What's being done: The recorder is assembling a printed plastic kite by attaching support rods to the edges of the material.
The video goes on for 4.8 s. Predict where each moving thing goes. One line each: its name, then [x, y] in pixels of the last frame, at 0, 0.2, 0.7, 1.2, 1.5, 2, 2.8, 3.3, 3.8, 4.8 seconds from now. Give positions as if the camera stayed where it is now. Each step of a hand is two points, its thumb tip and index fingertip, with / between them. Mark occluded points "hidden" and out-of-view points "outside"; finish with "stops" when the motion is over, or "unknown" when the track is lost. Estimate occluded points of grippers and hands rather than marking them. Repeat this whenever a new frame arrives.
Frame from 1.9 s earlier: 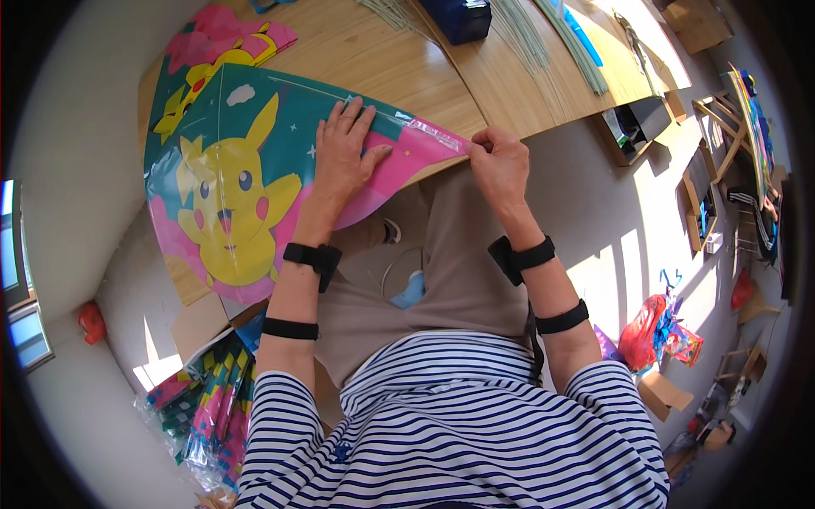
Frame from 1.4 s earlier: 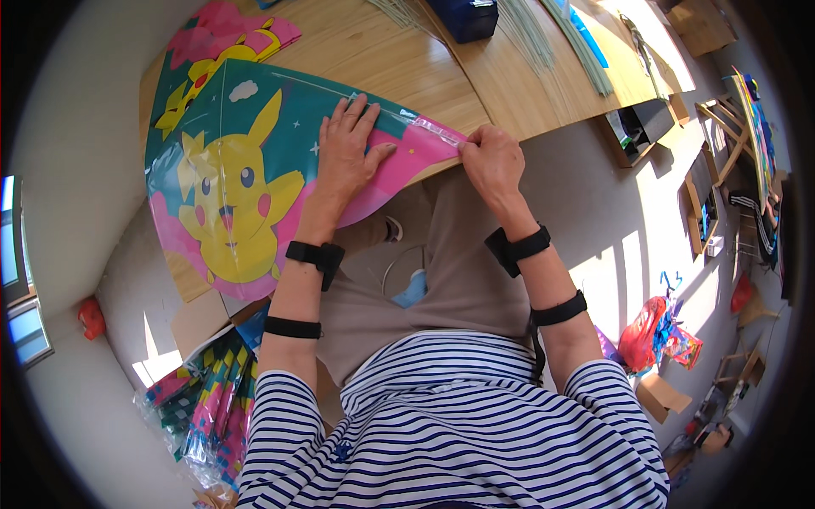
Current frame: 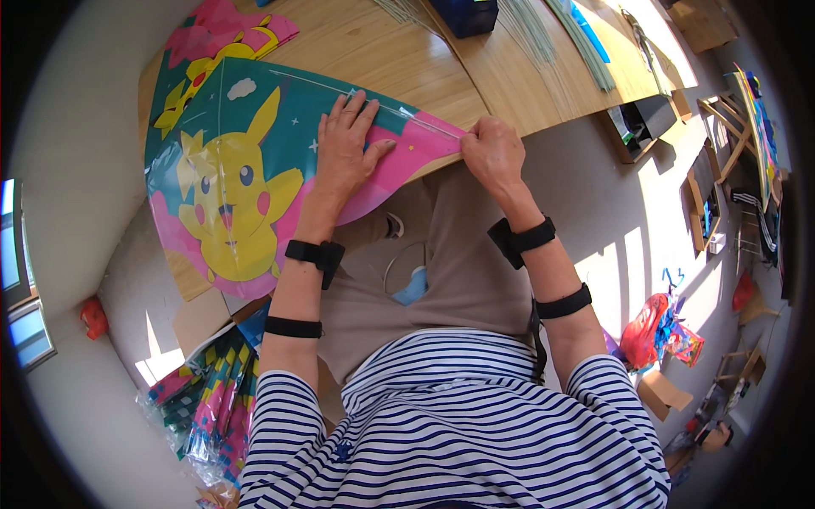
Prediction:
right hand: [471, 134]/[476, 138] [476, 135]/[480, 138] [442, 121]/[444, 120] [407, 110]/[404, 106] [410, 113]/[409, 111] [460, 133]/[460, 132] [399, 108]/[397, 105] [475, 139]/[477, 140] [443, 167]/[452, 130] [482, 97]/[489, 75]

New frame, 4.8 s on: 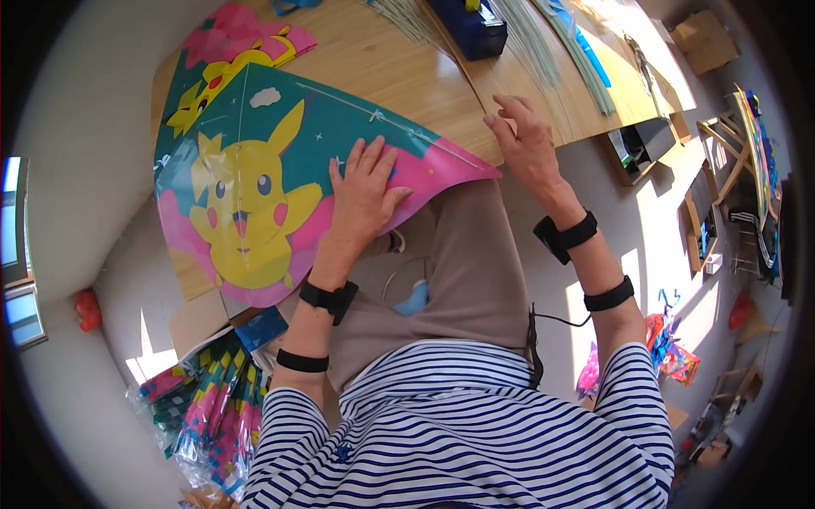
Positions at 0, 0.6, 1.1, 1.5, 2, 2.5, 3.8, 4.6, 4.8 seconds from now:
piece of clear tape: hidden hidden hidden [489, 28] [498, 55] [499, 56] [379, 117] stops
left hand: [406, 191]/[393, 152] [425, 179]/[408, 143] [395, 214]/[386, 171] [394, 214]/[385, 171] [391, 215]/[382, 172] [396, 212]/[383, 169] [412, 180]/[391, 150] [412, 183]/[390, 144] [413, 182]/[390, 141]
right hand: [489, 120]/[496, 99] [496, 14]/[499, 13] [491, 12]/[498, 19] [495, 19]/[499, 23] [507, 56]/[505, 63] [496, 54]/[498, 55] [394, 108]/[397, 111] [398, 91]/[404, 87] [389, 111]/[393, 107]

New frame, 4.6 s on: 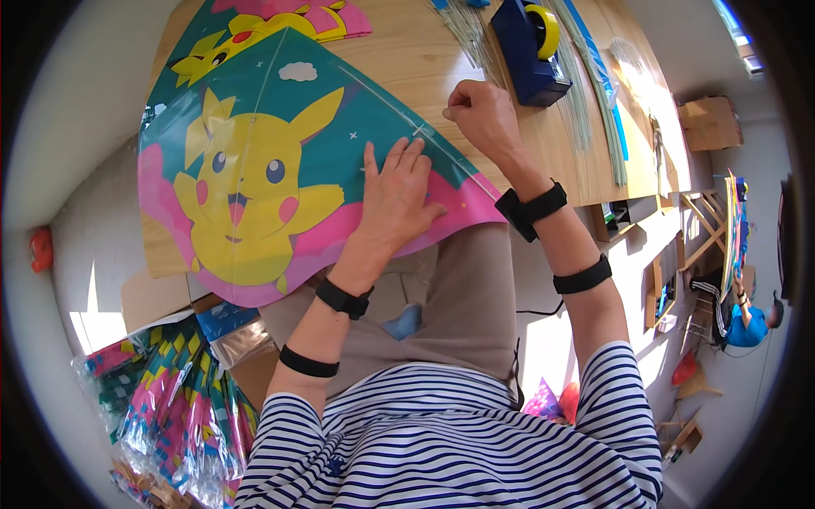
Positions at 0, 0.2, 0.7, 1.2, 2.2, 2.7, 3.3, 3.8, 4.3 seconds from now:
piece of clear tape: hidden hidden hidden hidden [550, 78] [552, 88] [554, 83] [544, 105] [420, 126]
right hand: [449, 111]/[455, 108] [430, 127]/[434, 124] [435, 119]/[439, 119] [554, 66]/[556, 74] [559, 75]/[558, 79] [556, 96]/[553, 104] [559, 83]/[557, 85] [545, 102]/[544, 107] [430, 116]/[433, 114]

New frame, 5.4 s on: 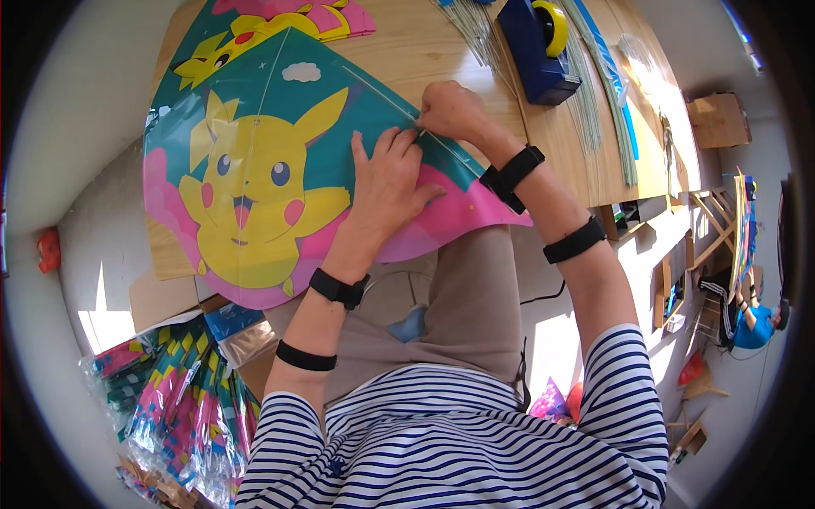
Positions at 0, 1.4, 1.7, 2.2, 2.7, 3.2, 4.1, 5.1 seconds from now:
Pikachu-print plastic kite sheet: [290, 172] [291, 169] [290, 172] [287, 175] [287, 178] [289, 177] [281, 191] [277, 110]
left hand: [437, 189]/[415, 158] [433, 193]/[416, 158] [418, 217]/[401, 192] [411, 247]/[398, 222] [410, 246]/[396, 223] [413, 245]/[399, 221] [305, 272]/[257, 241] [440, 158]/[439, 128]
right hand: [422, 118]/[429, 113] [424, 108]/[425, 105] [429, 111]/[437, 108] [433, 109]/[433, 112] [446, 112]/[447, 113] [438, 124]/[447, 121] [536, 176]/[541, 175] outside

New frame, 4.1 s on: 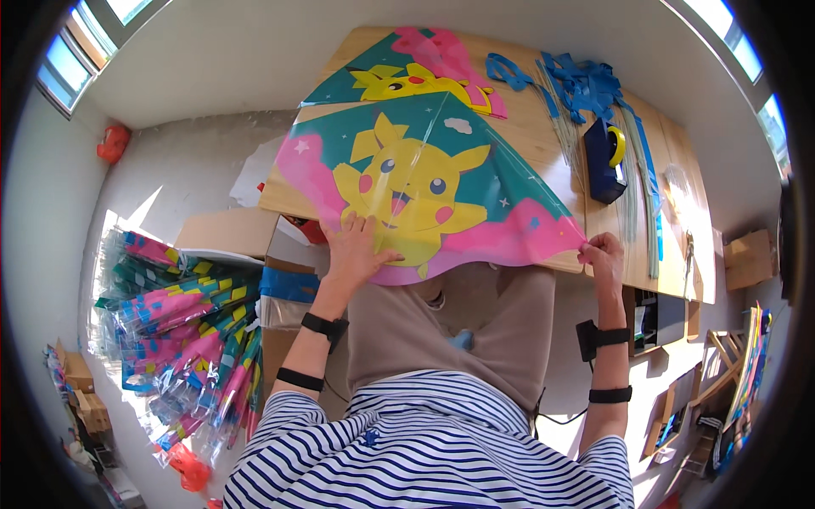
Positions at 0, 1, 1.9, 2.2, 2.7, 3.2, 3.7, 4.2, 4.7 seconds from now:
Pikachu-print plastic kite sheet: [420, 187] [463, 131] [462, 137] [462, 141] [481, 145] [485, 154] [474, 174] [464, 190] [453, 167]
left hand: [399, 257]/[372, 219] [523, 218]/[527, 199] [539, 242]/[535, 207] [518, 244]/[511, 206] [381, 146]/[373, 126] [393, 155]/[393, 146] [365, 143]/[362, 140] [374, 177]/[381, 161] [453, 201]/[456, 174]
right hand: [584, 244]/[588, 245] [571, 79]/[568, 61] [420, 92]/[416, 86] [487, 112]/[488, 104] [588, 69]/[586, 43] [576, 35]/[566, 7] [571, 83]/[561, 72] [544, 216]/[535, 203] [531, 241]/[535, 216]

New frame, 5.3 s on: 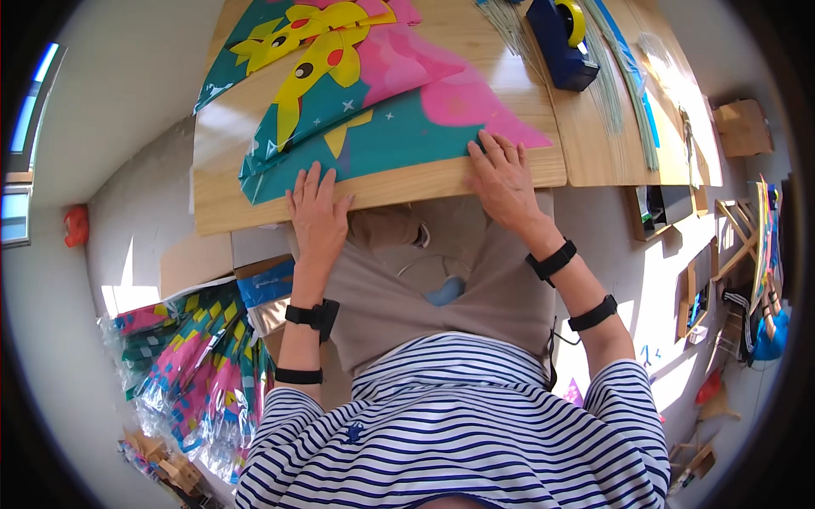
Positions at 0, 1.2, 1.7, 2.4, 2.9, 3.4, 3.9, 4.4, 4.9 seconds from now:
thin pale support rod: hidden [509, 49] [472, 147] [460, 223] [459, 152] [440, 155] [450, 158] [445, 149] [452, 157]
left hand: [348, 200]/[333, 172] [381, 228]/[371, 187] [384, 207]/[383, 180] [414, 221]/[417, 219] [404, 158]/[402, 157] [407, 166]/[405, 162] [414, 168]/[412, 165] [413, 157]/[413, 154] [410, 158]/[411, 156]
right hand: [469, 179]/[475, 145] [537, 83]/[537, 81] [561, 208]/[564, 211] [545, 231]/[548, 234] [527, 224]/[531, 194] [506, 218]/[512, 182] [479, 216]/[483, 171] stops

